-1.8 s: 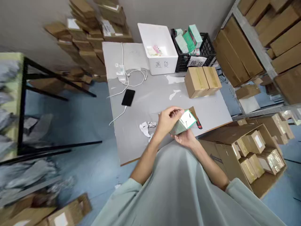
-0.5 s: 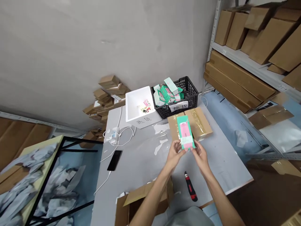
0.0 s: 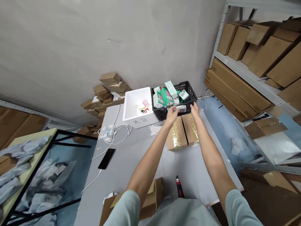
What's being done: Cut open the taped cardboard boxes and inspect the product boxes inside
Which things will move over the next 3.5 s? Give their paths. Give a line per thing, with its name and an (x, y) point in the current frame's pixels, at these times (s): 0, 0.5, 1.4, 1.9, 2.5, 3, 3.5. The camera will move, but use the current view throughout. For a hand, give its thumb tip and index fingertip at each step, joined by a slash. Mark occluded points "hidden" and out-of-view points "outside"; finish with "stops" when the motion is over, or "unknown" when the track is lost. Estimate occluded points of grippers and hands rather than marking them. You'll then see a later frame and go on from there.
open cardboard box: (143, 202) (132, 207) (133, 214) (133, 214) (133, 214) (133, 214) (139, 209)
large crumpled white paper: (109, 197) (109, 197) (115, 205) (116, 217) (123, 225) outside (138, 209)
small crumpled white paper: (116, 205) (116, 205) (116, 205) (116, 208) outside (135, 219) hidden
left hand: (181, 110)/(179, 108) (122, 206)/(124, 202) (121, 222)/(114, 200) outside/(119, 215) outside outside (126, 225)/(131, 224)

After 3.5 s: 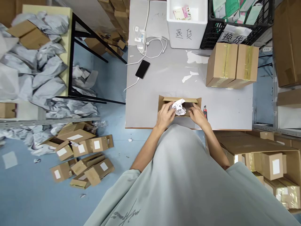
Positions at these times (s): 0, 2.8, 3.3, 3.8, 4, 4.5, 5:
open cardboard box: (180, 107) hidden (9, 212) outside stops
large crumpled white paper: (179, 107) hidden outside outside hidden hidden hidden

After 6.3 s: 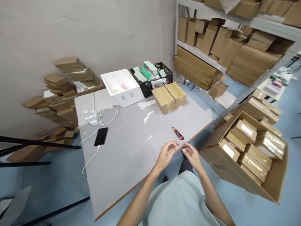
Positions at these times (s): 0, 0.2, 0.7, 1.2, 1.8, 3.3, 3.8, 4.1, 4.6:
taped cardboard box with white labels: (176, 95) (176, 95) (174, 90) (174, 91) (189, 106) (150, 143) (153, 140) (155, 141) (152, 138)
left hand: (177, 147)/(176, 148) (177, 122)/(178, 126) (184, 108)/(185, 114) (181, 108)/(182, 114) (167, 123)/(170, 126) (148, 160)/(140, 155) (143, 152)/(143, 151) (139, 155)/(144, 154) (134, 158)/(143, 156)
right hand: (182, 149)/(182, 144) (179, 124)/(179, 119) (171, 99)/(178, 92) (172, 101)/(177, 92) (193, 107)/(196, 108) (163, 145)/(168, 135) (164, 134)/(164, 131) (170, 132)/(170, 133) (170, 137)/(169, 135)

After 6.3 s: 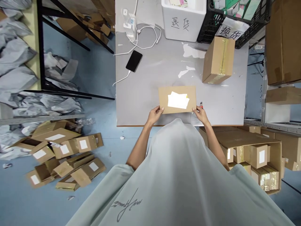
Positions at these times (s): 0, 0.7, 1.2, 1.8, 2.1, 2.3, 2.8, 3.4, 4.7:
taped cardboard box with white labels: (177, 100) (178, 98) (180, 102) (179, 106) (180, 104) (179, 102) (176, 102) (177, 100) (187, 99)
left hand: (164, 108)/(164, 106) (163, 112)/(163, 109) (160, 101)/(161, 100) (162, 111)/(161, 106) (165, 115)/(165, 110) (164, 111)/(164, 107) (156, 108)/(161, 109) (159, 104)/(158, 102) (168, 98)/(170, 102)
right hand: (192, 109)/(191, 108) (191, 110)/(191, 110) (198, 102)/(196, 104) (193, 112)/(193, 109) (189, 115)/(190, 111) (192, 111)/(191, 107) (196, 106)/(192, 107) (196, 105)/(195, 102) (202, 105)/(203, 100)

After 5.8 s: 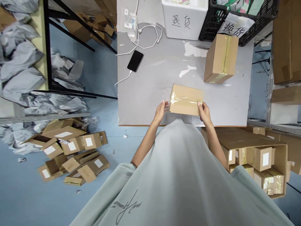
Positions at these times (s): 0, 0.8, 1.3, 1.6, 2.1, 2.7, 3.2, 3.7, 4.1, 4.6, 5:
taped cardboard box with white labels: (186, 100) (185, 103) (174, 104) (181, 102) (187, 105) (171, 105) (183, 107) (183, 105) (178, 102) (178, 95) (178, 102)
left hand: (164, 100)/(169, 103) (168, 103)/(166, 103) (157, 103)/(156, 103) (156, 102)/(157, 102) (172, 101)/(171, 102) (158, 101)/(155, 102) (165, 103)/(164, 105) (169, 105)/(167, 105) (163, 102)/(160, 100) (161, 105)/(159, 99) (162, 115)/(162, 109)
right hand: (198, 102)/(195, 102) (200, 105)/(202, 98) (190, 103)/(189, 101) (198, 103)/(196, 105) (195, 105)/(199, 99) (182, 106)/(180, 101) (203, 107)/(201, 103) unknown

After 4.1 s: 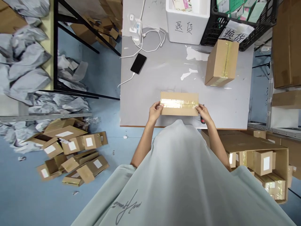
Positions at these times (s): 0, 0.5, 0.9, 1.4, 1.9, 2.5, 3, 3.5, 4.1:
taped cardboard box with white labels: (179, 104) (179, 97) (179, 104) (180, 101) (177, 103) (175, 105) (173, 102) stops
taped cardboard box: (222, 63) (222, 63) (222, 63) (222, 63) (222, 63) (222, 63) (222, 63) (236, 65) (248, 62)
left hand: (164, 104)/(162, 102) (162, 106)/(161, 100) (163, 116)/(163, 110) (164, 114)/(164, 108) (158, 107)/(159, 102) (160, 101)/(157, 93) (204, 83)/(201, 76) (217, 81)/(217, 79) (216, 88)/(214, 82)
right hand: (195, 106)/(193, 104) (195, 108)/(195, 101) (191, 117)/(192, 110) (192, 114)/(193, 108) (193, 110)/(195, 105) (201, 107)/(205, 102) (223, 81)/(227, 81) unknown

